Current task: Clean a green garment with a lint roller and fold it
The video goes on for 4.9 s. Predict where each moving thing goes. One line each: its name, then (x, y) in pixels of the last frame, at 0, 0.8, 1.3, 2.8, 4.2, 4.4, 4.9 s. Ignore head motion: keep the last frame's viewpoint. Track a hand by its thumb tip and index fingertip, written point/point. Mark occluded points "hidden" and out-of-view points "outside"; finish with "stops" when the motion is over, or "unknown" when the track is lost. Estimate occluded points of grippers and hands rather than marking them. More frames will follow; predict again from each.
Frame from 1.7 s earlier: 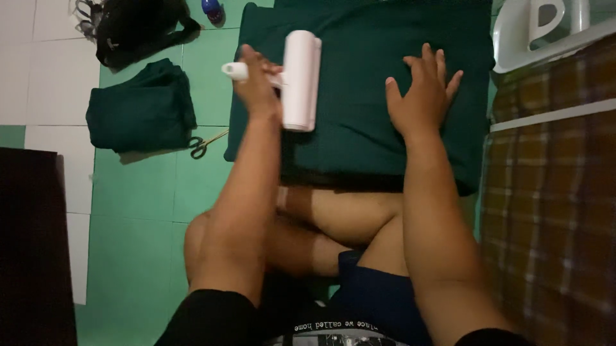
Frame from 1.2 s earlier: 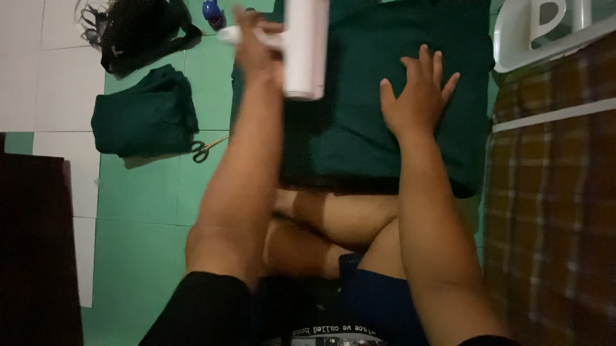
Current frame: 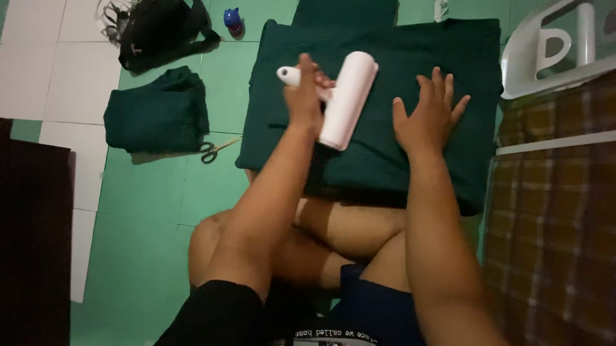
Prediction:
white lint roller: (340, 98) (335, 86) (265, 71) (332, 90) (202, 166) stops
left hand: (306, 56)/(315, 66) (285, 49)/(300, 60) (224, 31)/(238, 47) (296, 47)/(308, 65) (209, 148)/(176, 139) (266, 172)/(264, 162) (341, 175)/(340, 162)
right hand: (398, 99)/(417, 78) (399, 99)/(418, 77) (399, 100)/(416, 81) (400, 101)/(417, 82) (381, 153)/(375, 137) (378, 149)/(378, 134) (354, 181)/(350, 148)

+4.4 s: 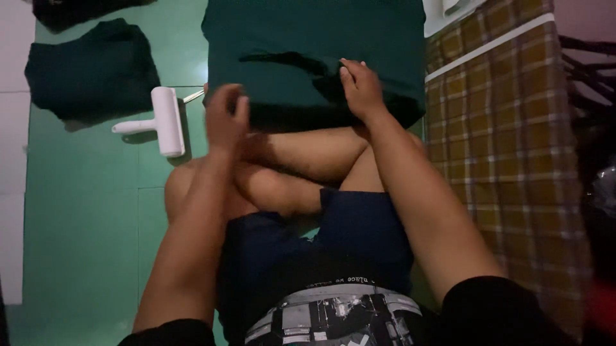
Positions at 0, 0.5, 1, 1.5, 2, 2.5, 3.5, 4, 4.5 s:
dark green garment with pocket: (316, 48) (316, 48) (316, 48) (316, 48) (316, 48) (309, 40) (311, 41) (313, 37) (311, 33)
left hand: (243, 97)/(240, 87) (311, 100)/(308, 88) (315, 103)/(302, 88) (303, 99)/(298, 103) (351, 108)/(353, 109) (377, 105)/(370, 103) (381, 100)/(382, 104) (377, 99)/(379, 105) (393, 84)/(392, 96)
right hand: (342, 69)/(338, 59) (324, 103)/(317, 72) (326, 96)/(319, 81) (335, 99)/(318, 72) (392, 1)/outside outside outside unknown

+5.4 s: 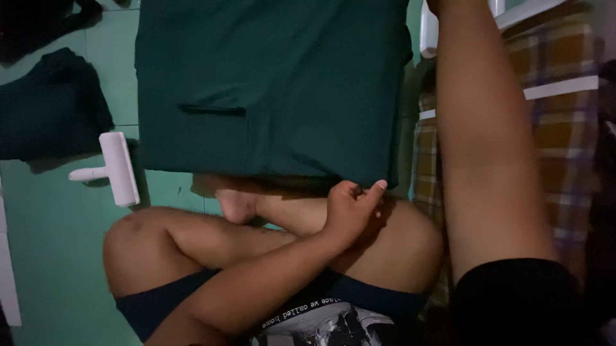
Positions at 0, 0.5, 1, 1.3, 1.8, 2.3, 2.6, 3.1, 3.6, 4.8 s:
white lint roller: (113, 170) (113, 170) (113, 170) (113, 170) (113, 170) (113, 170) (113, 170) (113, 170) (113, 170) (125, 168)
dark green garment with pocket: (274, 79) (273, 82) (270, 88) (270, 88) (283, 86) (289, 84) (288, 86) (280, 86) stops
left hand: (384, 184)/(378, 203) (392, 189)/(387, 206) (320, 189)/(322, 185) (200, 138)/(197, 128) (183, 88)/(188, 96) (192, 21)/(182, 10) (178, 13)/(179, 13) (186, 84)/(183, 62) (202, 107)/(191, 102) (97, 172)/(101, 180)

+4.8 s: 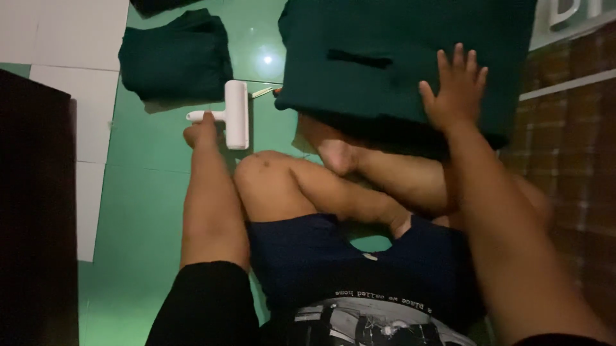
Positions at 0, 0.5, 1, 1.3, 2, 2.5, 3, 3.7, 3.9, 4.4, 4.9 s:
white lint roller: (230, 115) (216, 104) (357, 30) (412, 10) outside outside (384, 30) (408, 8) outside (368, 25) (408, 25)
left hand: (209, 113)/(206, 123) (194, 107)/(198, 110) (335, 0)/(327, 12) outside outside outside (369, 11)/(357, 23) outside outside (352, 5)/(339, 19) (386, 5)/(371, 17)
right hand: (423, 83)/(441, 51) (423, 78)/(442, 47) (418, 77)/(438, 49) (423, 70)/(435, 52) (425, 51)/(445, 27) (422, 54)/(444, 26) (423, 53)/(445, 23) (444, 48)/(477, 19) stops

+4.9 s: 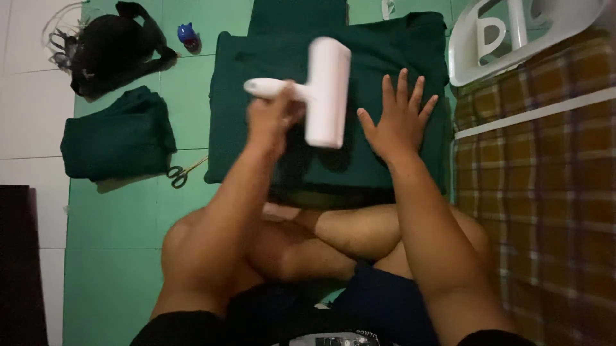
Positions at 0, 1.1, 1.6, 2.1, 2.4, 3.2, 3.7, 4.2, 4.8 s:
white lint roller: (319, 93) (227, 58) (287, 85) (323, 84) (294, 90) (260, 75) (345, 75) (240, 58) (240, 83)
left hand: (289, 81)/(284, 88) (203, 52)/(204, 62) (263, 73)/(259, 82) (295, 69)/(292, 74) (270, 77)/(266, 83) (239, 65)/(239, 73) (321, 59)/(321, 61) (211, 51)/(217, 60) (211, 77)/(213, 80)

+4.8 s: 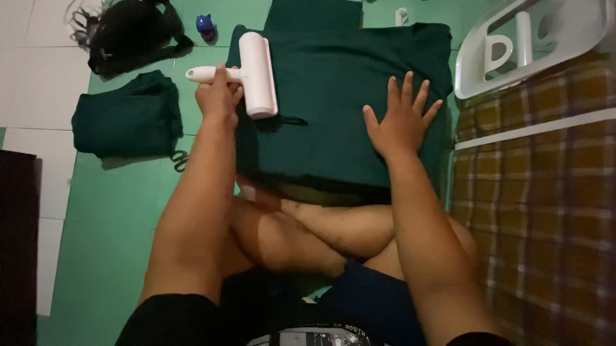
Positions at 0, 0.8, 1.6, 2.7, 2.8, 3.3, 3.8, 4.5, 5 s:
white lint roller: (250, 75) (270, 85) (290, 88) (333, 70) (319, 71) (296, 65) (256, 83) (257, 87) (317, 94)
left hand: (223, 66)/(224, 70) (247, 71)/(244, 74) (262, 79)/(263, 79) (305, 55)/(304, 62) (298, 56)/(295, 61) (266, 60)/(265, 61) (232, 73)/(230, 77) (235, 78)/(233, 83) (294, 83)/(294, 86)

